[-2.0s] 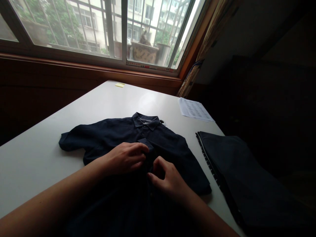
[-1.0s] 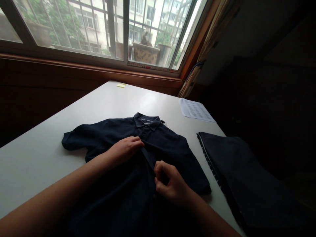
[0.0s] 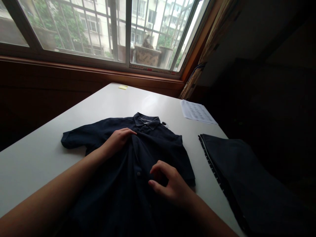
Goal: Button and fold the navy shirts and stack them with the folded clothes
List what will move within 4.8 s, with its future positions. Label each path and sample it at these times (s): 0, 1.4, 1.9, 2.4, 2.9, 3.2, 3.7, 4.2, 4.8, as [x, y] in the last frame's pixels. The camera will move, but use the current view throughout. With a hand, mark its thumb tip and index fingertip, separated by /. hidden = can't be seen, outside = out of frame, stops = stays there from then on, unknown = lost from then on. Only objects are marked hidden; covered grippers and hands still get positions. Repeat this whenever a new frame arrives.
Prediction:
navy short-sleeved button-up shirt: [133, 171] [138, 174] [138, 174] [138, 175] [138, 175] [138, 175] [138, 175] stops
left hand: [132, 134]/[137, 135] [145, 167]/[150, 169] [139, 170]/[142, 174] [143, 175]/[140, 174] [140, 174]/[141, 175] [140, 173]/[139, 175] [143, 171]/[141, 174] [145, 171]/[145, 172] [149, 173]/[146, 173]
right hand: [151, 184]/[152, 177] [169, 166]/[172, 170] [154, 180]/[150, 175] [153, 190]/[157, 190] [153, 190]/[153, 188] [152, 185]/[148, 178] [156, 174]/[160, 174] [163, 169]/[163, 161] [159, 172]/[161, 165]

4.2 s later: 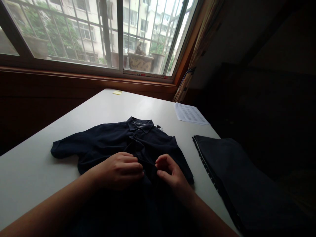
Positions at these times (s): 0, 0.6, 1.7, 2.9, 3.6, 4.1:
left hand: [139, 176]/[140, 177] [144, 178]/[140, 179] [145, 179]/[143, 181] [145, 180]/[151, 175] [147, 176]/[148, 176] [145, 176]/[147, 176]
right hand: [158, 173]/[157, 164] [154, 176]/[156, 169] [153, 175]/[154, 170] [153, 177]/[155, 171] [153, 175]/[158, 171] [154, 178]/[152, 176]

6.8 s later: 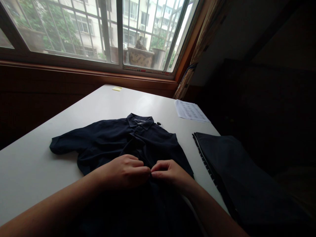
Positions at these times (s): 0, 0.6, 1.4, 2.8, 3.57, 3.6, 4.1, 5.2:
left hand: [148, 177]/[148, 177] [147, 177]/[145, 177] [145, 173]/[147, 173] [147, 175]/[141, 176] [147, 175]/[141, 177] [147, 175]/[141, 177] [148, 178]/[139, 181] [146, 175]/[145, 175]
right hand: [152, 176]/[151, 175] [150, 178]/[151, 176] [150, 177]/[151, 177] [153, 174]/[153, 175] [152, 173]/[151, 174] [152, 174]/[151, 174] [150, 178]/[150, 177] [148, 182]/[151, 179]

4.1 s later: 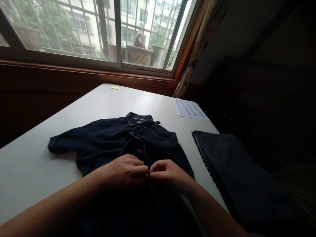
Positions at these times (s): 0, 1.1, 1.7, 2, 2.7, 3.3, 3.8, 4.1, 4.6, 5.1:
navy short-sleeved button-up shirt: [135, 179] [135, 178] [135, 177] [136, 177] [134, 173] stops
left hand: [147, 177]/[139, 180] [145, 174]/[145, 173] [144, 169]/[143, 170] [144, 168]/[146, 166] [143, 167]/[144, 167] [143, 171]/[143, 170] stops
right hand: [150, 177]/[150, 176] [147, 180]/[150, 178] [150, 172]/[150, 171] [152, 170]/[150, 171] [153, 175]/[148, 172] [153, 168]/[149, 166] [154, 169]/[149, 167] [153, 170]/[149, 170] stops

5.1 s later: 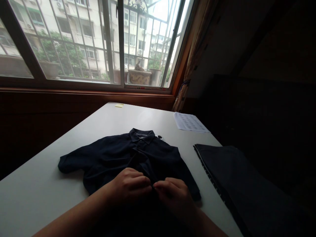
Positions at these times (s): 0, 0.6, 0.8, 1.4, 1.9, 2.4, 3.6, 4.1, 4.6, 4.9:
navy short-sleeved button-up shirt: [138, 191] [139, 192] [139, 191] [139, 190] [139, 189] [130, 181] [136, 182] stops
left hand: [149, 190]/[149, 190] [150, 186]/[153, 183] [150, 187]/[152, 184] [147, 185]/[150, 180] [142, 173]/[146, 169] [119, 153]/[128, 147] [141, 182]/[149, 180] [143, 184]/[151, 180] [145, 184]/[151, 183] [144, 177]/[148, 172]
right hand: [158, 188]/[155, 188] [156, 195]/[159, 195] [159, 188]/[162, 196] [162, 187]/[162, 195] [163, 176]/[169, 191] [153, 196]/[153, 195] [169, 164]/[169, 165] [165, 178]/[161, 177] [165, 177]/[164, 178] [168, 172]/[169, 178]

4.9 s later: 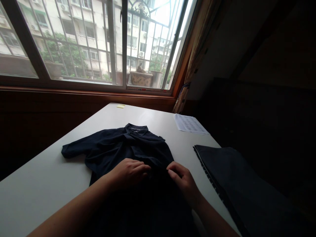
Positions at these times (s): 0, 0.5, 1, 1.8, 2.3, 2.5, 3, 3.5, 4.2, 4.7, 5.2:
left hand: [146, 174]/[150, 170] [148, 170]/[149, 172] [146, 167]/[149, 163] [148, 174]/[154, 169] [151, 179]/[153, 178] [151, 180]/[153, 179] [151, 180]/[153, 179] [151, 181]/[152, 179] [151, 184]/[154, 181] [151, 184]/[153, 185] [150, 181]/[150, 183]
right hand: [169, 170]/[169, 176] [171, 173]/[171, 179] [172, 166]/[175, 172] [167, 177]/[168, 182] [159, 191]/[159, 190] [158, 187]/[158, 190] [157, 186]/[156, 191] [158, 183]/[158, 192] [158, 184]/[157, 188] [156, 186]/[156, 190] [161, 178]/[162, 183]

